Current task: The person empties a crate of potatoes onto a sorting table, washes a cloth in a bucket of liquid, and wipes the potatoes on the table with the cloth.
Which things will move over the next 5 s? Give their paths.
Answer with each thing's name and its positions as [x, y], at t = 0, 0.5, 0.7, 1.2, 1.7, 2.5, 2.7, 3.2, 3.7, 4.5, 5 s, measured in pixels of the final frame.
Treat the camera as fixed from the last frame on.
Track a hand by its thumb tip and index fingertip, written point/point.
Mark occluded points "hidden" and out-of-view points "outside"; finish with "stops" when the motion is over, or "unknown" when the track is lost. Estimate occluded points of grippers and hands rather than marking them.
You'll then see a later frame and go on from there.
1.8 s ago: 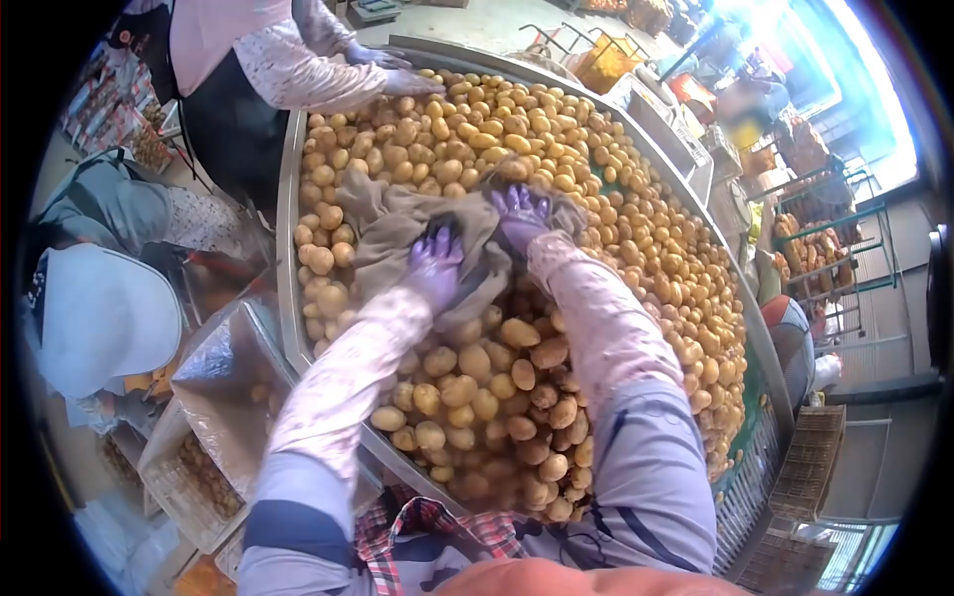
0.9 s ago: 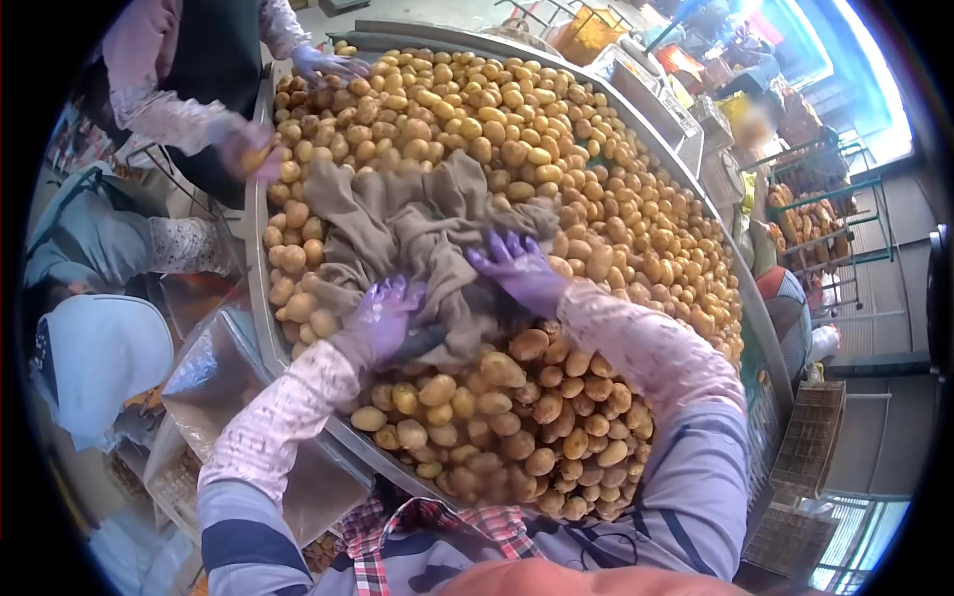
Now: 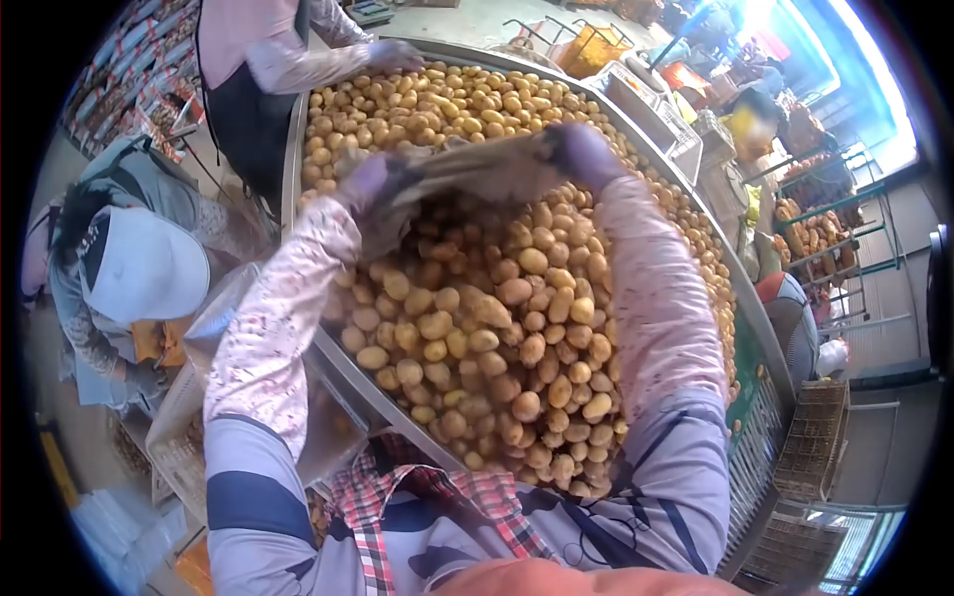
grey-brown cloth: [465, 171] [509, 322] [495, 307] [469, 258] [465, 217] [465, 205] [464, 208] [458, 205] [529, 238] [453, 240] [454, 242]
left hand: [424, 179]/[418, 183] [494, 346]/[482, 288] [492, 313]/[486, 261] [466, 279]/[461, 238] [466, 251]/[466, 215] [459, 227]/[457, 196] [459, 244]/[458, 218] [454, 266]/[445, 228] [473, 251]/[478, 226] [434, 277]/[441, 249] [429, 284]/[434, 259]
right hand: [548, 146]/[546, 143] [568, 316]/[563, 268] [515, 290]/[508, 261] [496, 251]/[481, 230] [485, 231]/[474, 207] [479, 210]/[474, 180] [475, 227]/[470, 196] [503, 222]/[497, 214] [600, 222]/[590, 225] [461, 263]/[452, 236] [458, 277]/[455, 252]

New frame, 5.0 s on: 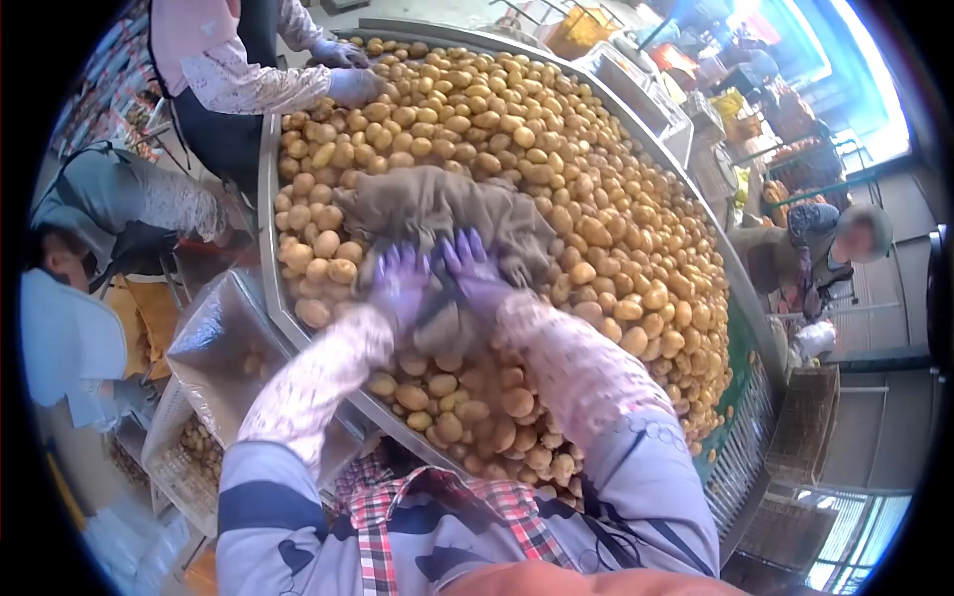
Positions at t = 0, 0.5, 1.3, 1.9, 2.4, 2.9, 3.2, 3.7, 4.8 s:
grey-brown cloth: [444, 238] [446, 239] [445, 221] [403, 320] [403, 244] [420, 249] [411, 243] [414, 247] [571, 193]
left hand: [420, 285]/[424, 257] [422, 289]/[421, 261] [410, 239]/[411, 221] [357, 380]/[337, 329] [382, 225]/[370, 190] [390, 248]/[382, 209] [384, 307]/[382, 268] [398, 319]/[388, 274] [428, 164]/[429, 145]
right hand: [450, 275]/[446, 249] [455, 275]/[447, 244] [507, 205]/[500, 202] [428, 375]/[425, 324] [388, 218]/[395, 188] [397, 234]/[402, 209] [403, 294]/[405, 262] [402, 308]/[411, 266] [715, 181]/[713, 155]

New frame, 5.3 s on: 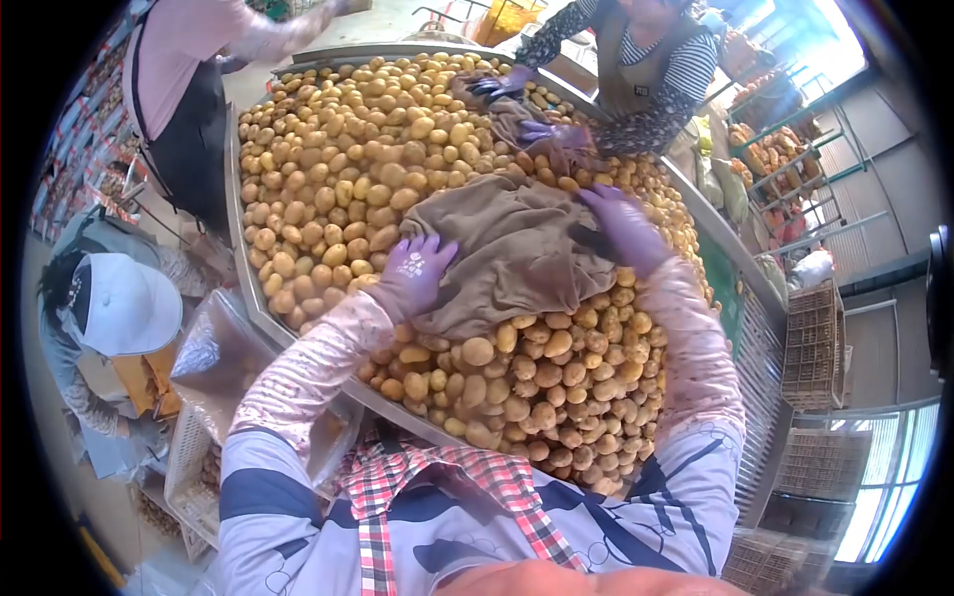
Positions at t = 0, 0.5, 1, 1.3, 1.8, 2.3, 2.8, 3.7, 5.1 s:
grey-brown cloth: [504, 250] [482, 211] [479, 229] [472, 203] [455, 216] [440, 244] [449, 143] [418, 150] [405, 194]
left hand: [450, 290]/[452, 247] [457, 199]/[457, 173] [434, 244]/[433, 213] [434, 214]/[433, 187] [420, 228]/[419, 192] [409, 300]/[398, 253] [387, 120]/[391, 98] [410, 144]/[411, 127] [398, 223]/[390, 196]
right hand: [572, 214]/[572, 193] [463, 182]/[470, 154] [431, 233]/[434, 207] [436, 214]/[435, 196] [427, 211]/[428, 191] [462, 287]/[465, 254] [531, 73]/[517, 73] [415, 147]/[420, 123] [402, 214]/[400, 184]

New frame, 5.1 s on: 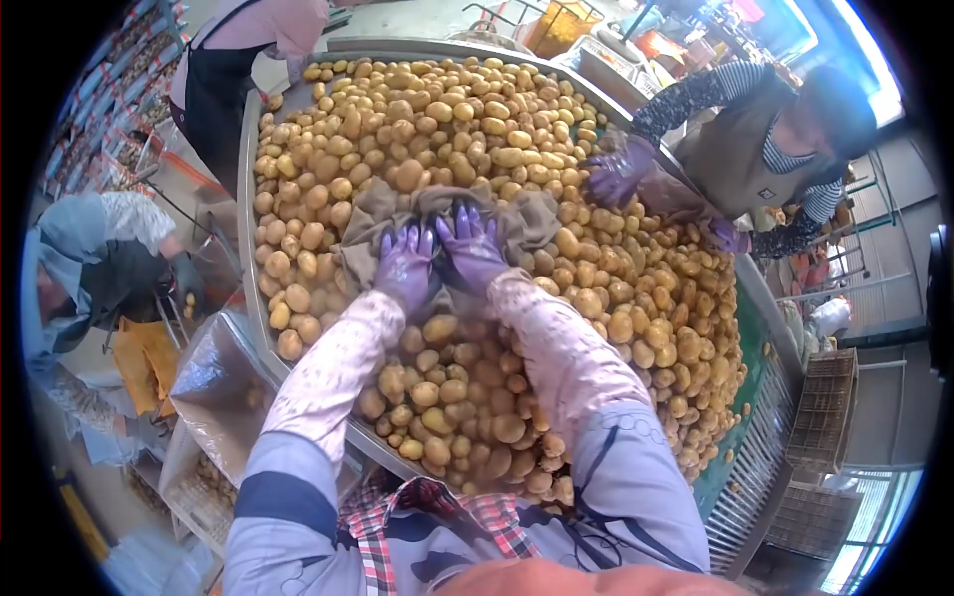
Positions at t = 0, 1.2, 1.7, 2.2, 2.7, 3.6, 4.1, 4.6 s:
grey-brown cloth: [444, 235] [498, 149] [490, 176] [480, 189] [482, 194] [435, 139] [405, 127] [400, 170]
left hand: [434, 269]/[426, 234] [505, 164]/[500, 128] [480, 185]/[468, 144] [470, 202]/[456, 163] [464, 220]/[450, 182] [402, 114]/[407, 85] [410, 108]/[403, 97] [418, 187]/[410, 170]
right hand: [439, 259]/[440, 222] [516, 136]/[520, 125] [484, 168]/[500, 143] [476, 182]/[488, 158] [473, 203]/[479, 177] [466, 89]/[475, 96] [406, 111]/[408, 98] [429, 175]/[427, 171]

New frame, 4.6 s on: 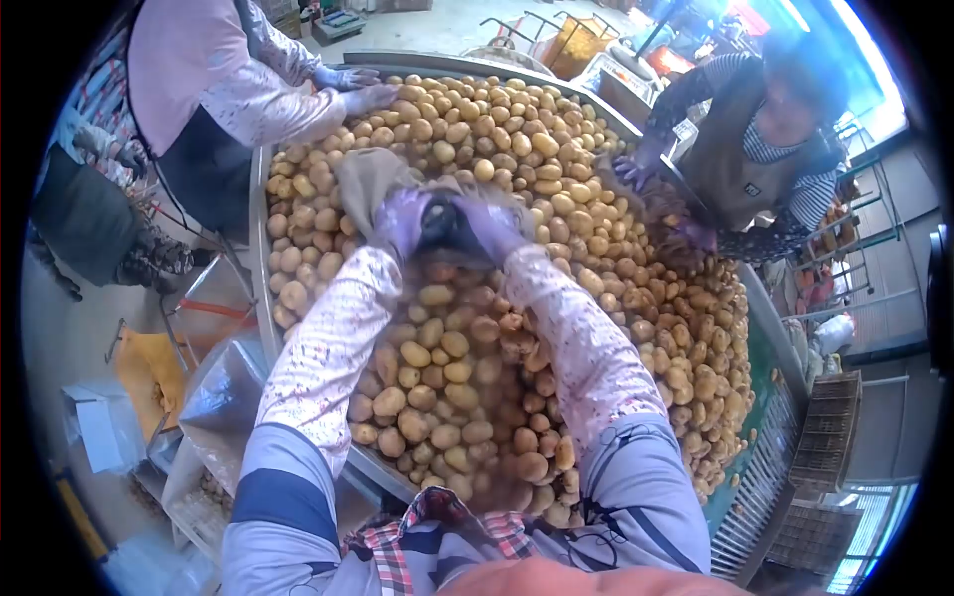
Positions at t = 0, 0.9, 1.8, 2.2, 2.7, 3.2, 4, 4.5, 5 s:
grey-brown cloth: [425, 201] [460, 221] [603, 308] [554, 324] [548, 325] [699, 488] [589, 334] [613, 471] [630, 531]
left hand: [445, 221]/[436, 201] [442, 242]/[435, 205] [563, 286]/[566, 244] [527, 338]/[528, 292] [534, 338]/[534, 286] [600, 478]/[679, 467] [500, 348]/[499, 308] [566, 477]/[570, 374] [611, 495]/[617, 459]
right hand: [456, 208]/[453, 202] [487, 208]/[491, 197] [647, 266]/[653, 249] [558, 320]/[574, 277] [573, 300]/[571, 284] [737, 483]/[775, 451] [551, 333]/[576, 293] [673, 441]/[666, 401] [705, 523]/[729, 505]

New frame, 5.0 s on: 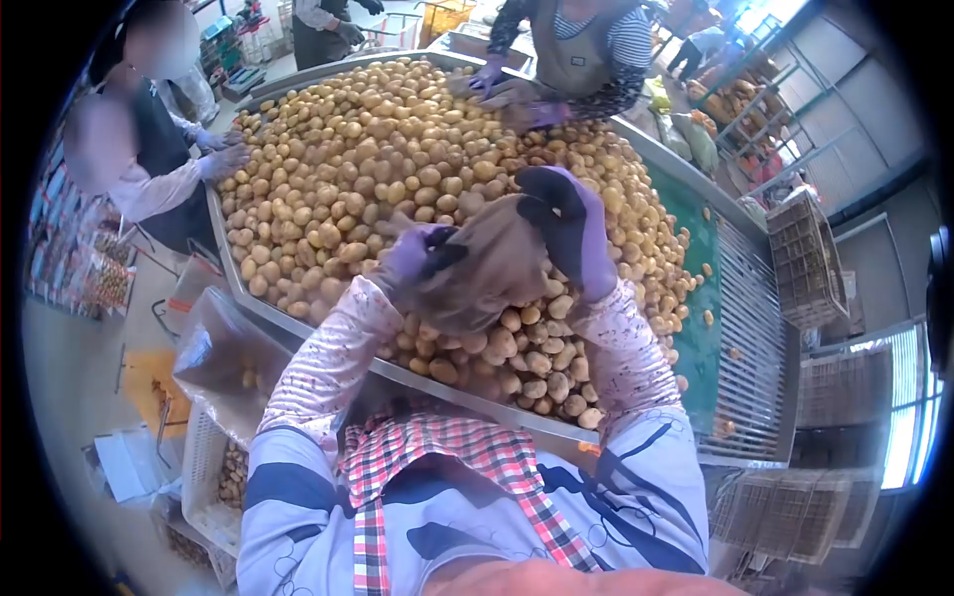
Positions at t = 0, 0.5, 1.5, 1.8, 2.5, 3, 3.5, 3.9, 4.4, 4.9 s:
grey-brown cloth: [480, 265] [425, 238] [553, 196] [545, 193] [513, 197] [506, 207] [483, 157] [487, 180] [526, 208] [505, 185]
left hand: [456, 246]/[454, 221] [340, 151]/[352, 122] [554, 171]/[550, 155] [540, 185]/[533, 164] [490, 177]/[491, 157] [477, 233]/[468, 201] [477, 155]/[470, 132] [474, 180]/[478, 164] [496, 239]/[506, 212] [496, 181]/[493, 163]
right hand: [522, 207]/[524, 175] [522, 243]/[521, 237] [575, 170]/[574, 159] [556, 183]/[562, 163] [501, 162]/[514, 141] [534, 186]/[531, 188] [496, 132]/[497, 124] [513, 163]/[514, 162] [573, 218]/[576, 193] [533, 175]/[530, 163]

